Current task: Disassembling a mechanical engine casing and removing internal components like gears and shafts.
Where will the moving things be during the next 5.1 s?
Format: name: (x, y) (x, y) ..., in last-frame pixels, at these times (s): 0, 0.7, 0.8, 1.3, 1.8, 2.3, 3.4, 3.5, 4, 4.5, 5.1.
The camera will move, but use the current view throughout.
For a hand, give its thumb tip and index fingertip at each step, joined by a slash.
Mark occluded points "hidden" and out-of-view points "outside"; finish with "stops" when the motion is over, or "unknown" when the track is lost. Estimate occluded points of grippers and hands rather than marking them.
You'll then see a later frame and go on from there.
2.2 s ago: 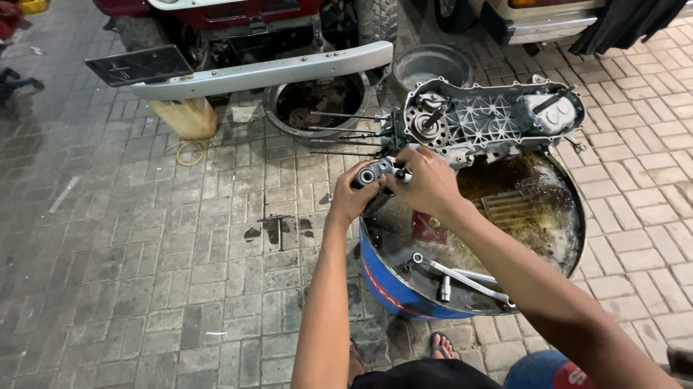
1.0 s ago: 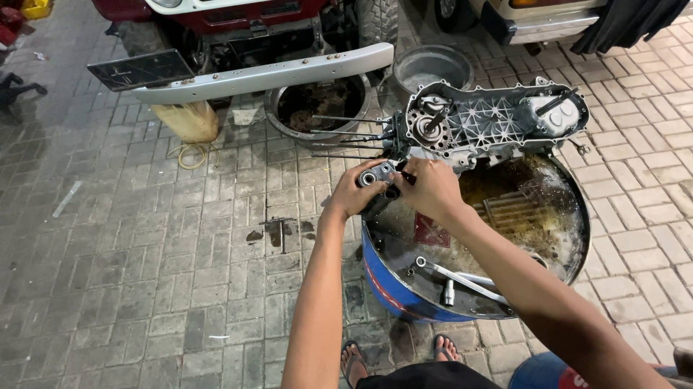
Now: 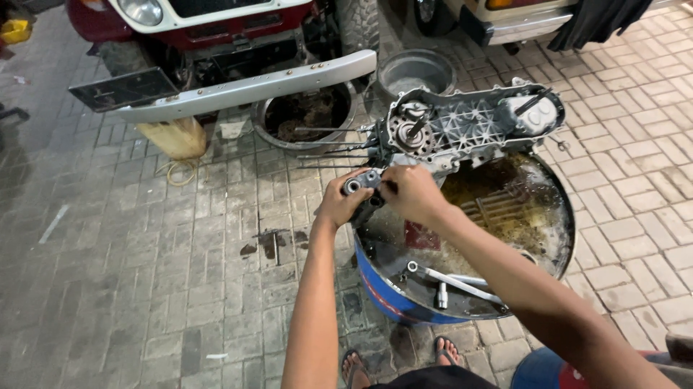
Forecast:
right hand: (382, 193)/(382, 187) (385, 188)/(396, 191) (383, 190)/(394, 190) (384, 195)/(383, 187) (386, 192)/(387, 184) (382, 194)/(383, 181) (382, 196)/(384, 190) (387, 199)/(388, 191) (389, 201)/(389, 193) (387, 193)/(397, 191) (388, 194)/(387, 190)

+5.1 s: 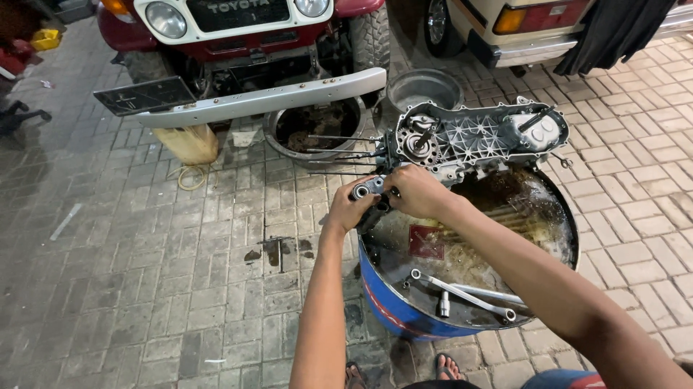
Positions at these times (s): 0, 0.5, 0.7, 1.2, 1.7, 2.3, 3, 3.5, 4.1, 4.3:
black metal engine mount bracket: (369, 189) (370, 189) (368, 189) (367, 188) (370, 191) (375, 193) (377, 197) (379, 205) stops
dark metal bolt: (393, 191) (395, 190) (392, 191) (393, 188) (402, 177) (449, 254) (468, 255) (450, 250) (420, 250) hidden
left hand: (377, 200)/(378, 181) (375, 200)/(377, 180) (373, 201)/(375, 180) (375, 200)/(375, 179) (377, 200)/(376, 179) (378, 198)/(367, 198) (379, 202)/(369, 205) (381, 208)/(371, 210) (388, 212)/(374, 211) (385, 214)/(374, 215)
right hand: (392, 199)/(391, 195) (390, 202)/(395, 194) (391, 200)/(389, 191) (387, 195)/(393, 191) (397, 193)/(398, 185) (461, 238)/(453, 247) (478, 242)/(471, 248) (456, 235)/(450, 241) (414, 253)/(423, 255) (411, 254)/(421, 251)

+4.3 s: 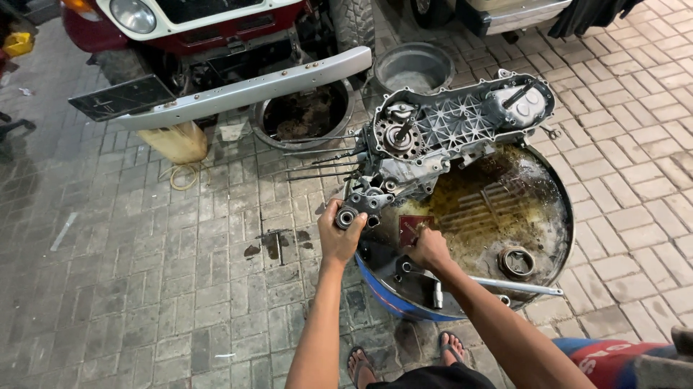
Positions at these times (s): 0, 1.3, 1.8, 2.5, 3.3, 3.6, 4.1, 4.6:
black metal engine mount bracket: (362, 209) (363, 215) (368, 220) (371, 224) (377, 235) (366, 243) (375, 266) (392, 262)
black rubber damper block: hidden hidden hidden hidden hidden (350, 212) (346, 214) (332, 221)
left hand: (367, 216)/(356, 218) (323, 207)/(337, 200) (357, 207)/(357, 191) (347, 198)/(349, 190) (349, 207)/(351, 208) (346, 209)/(350, 204) (345, 208)/(348, 202) (331, 212)/(334, 213)
right hand: (403, 249)/(413, 244) (354, 235)/(362, 225) (365, 239)/(371, 236) (370, 241)/(368, 242) (366, 243)/(372, 256) (356, 246)/(360, 256) (376, 275)/(384, 282) (393, 275)/(396, 282)

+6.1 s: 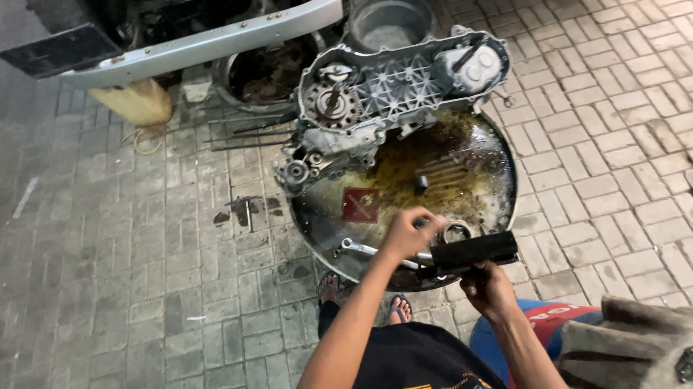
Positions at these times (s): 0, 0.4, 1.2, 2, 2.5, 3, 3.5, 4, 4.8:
black metal engine mount bracket: (471, 254) (483, 275) (469, 225) (456, 222) (459, 251) (463, 246) (466, 245) stops
black rubber damper block: (421, 184) (427, 178) (295, 258) (327, 256) (375, 241) (419, 231) (422, 229) (440, 209) (453, 206)
left hand: (443, 221)/(437, 225) (427, 186)/(425, 177) (293, 257)/(299, 262) (324, 258)/(334, 249) (374, 243)/(380, 237) (420, 230)/(428, 230) (421, 227)/(428, 228) (435, 210)/(442, 207) (448, 214)/(453, 205)
right hand: (473, 263)/(477, 268) (489, 285)/(504, 287) (474, 234)/(478, 238) (459, 228)/(460, 232) (466, 254)/(471, 245) (474, 255)/(484, 239) (483, 253)/(507, 233) (485, 254)/(502, 252) (489, 260)/(516, 229)

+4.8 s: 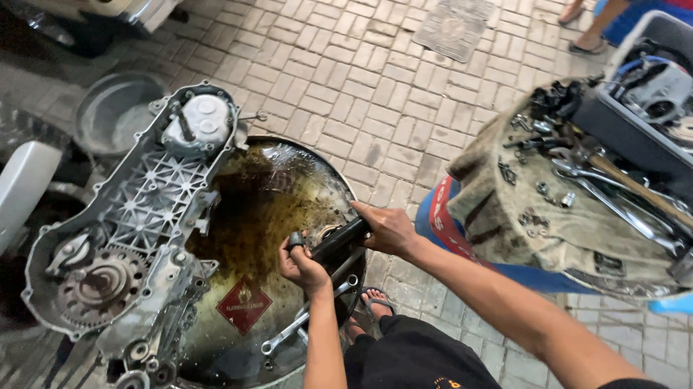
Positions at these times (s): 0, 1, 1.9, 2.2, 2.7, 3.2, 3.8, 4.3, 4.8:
black metal engine mount bracket: (339, 244) (349, 237) (633, 236) (616, 244) (621, 246) (618, 240) (615, 239) (615, 239) hidden
black rubber damper block: (296, 241) (309, 217) (597, 221) (585, 204) (548, 213) (524, 227) (510, 252) (427, 326) (329, 384)
left hand: (302, 245)/(298, 234) (312, 222)/(315, 214) (598, 213)/(608, 216) (581, 201)/(587, 206) (545, 211)/(551, 216) (521, 225)/(528, 228) (509, 253)/(513, 246) (428, 332)/(418, 311) outside/(321, 373)
right hand: (363, 239)/(353, 203) (375, 246)/(381, 227) (627, 255)/(659, 248) (623, 270)/(650, 266) (627, 281)/(648, 274) (631, 268)/(648, 264) (635, 269)/(658, 256) (464, 277)/(472, 294) (338, 367)/(341, 374)

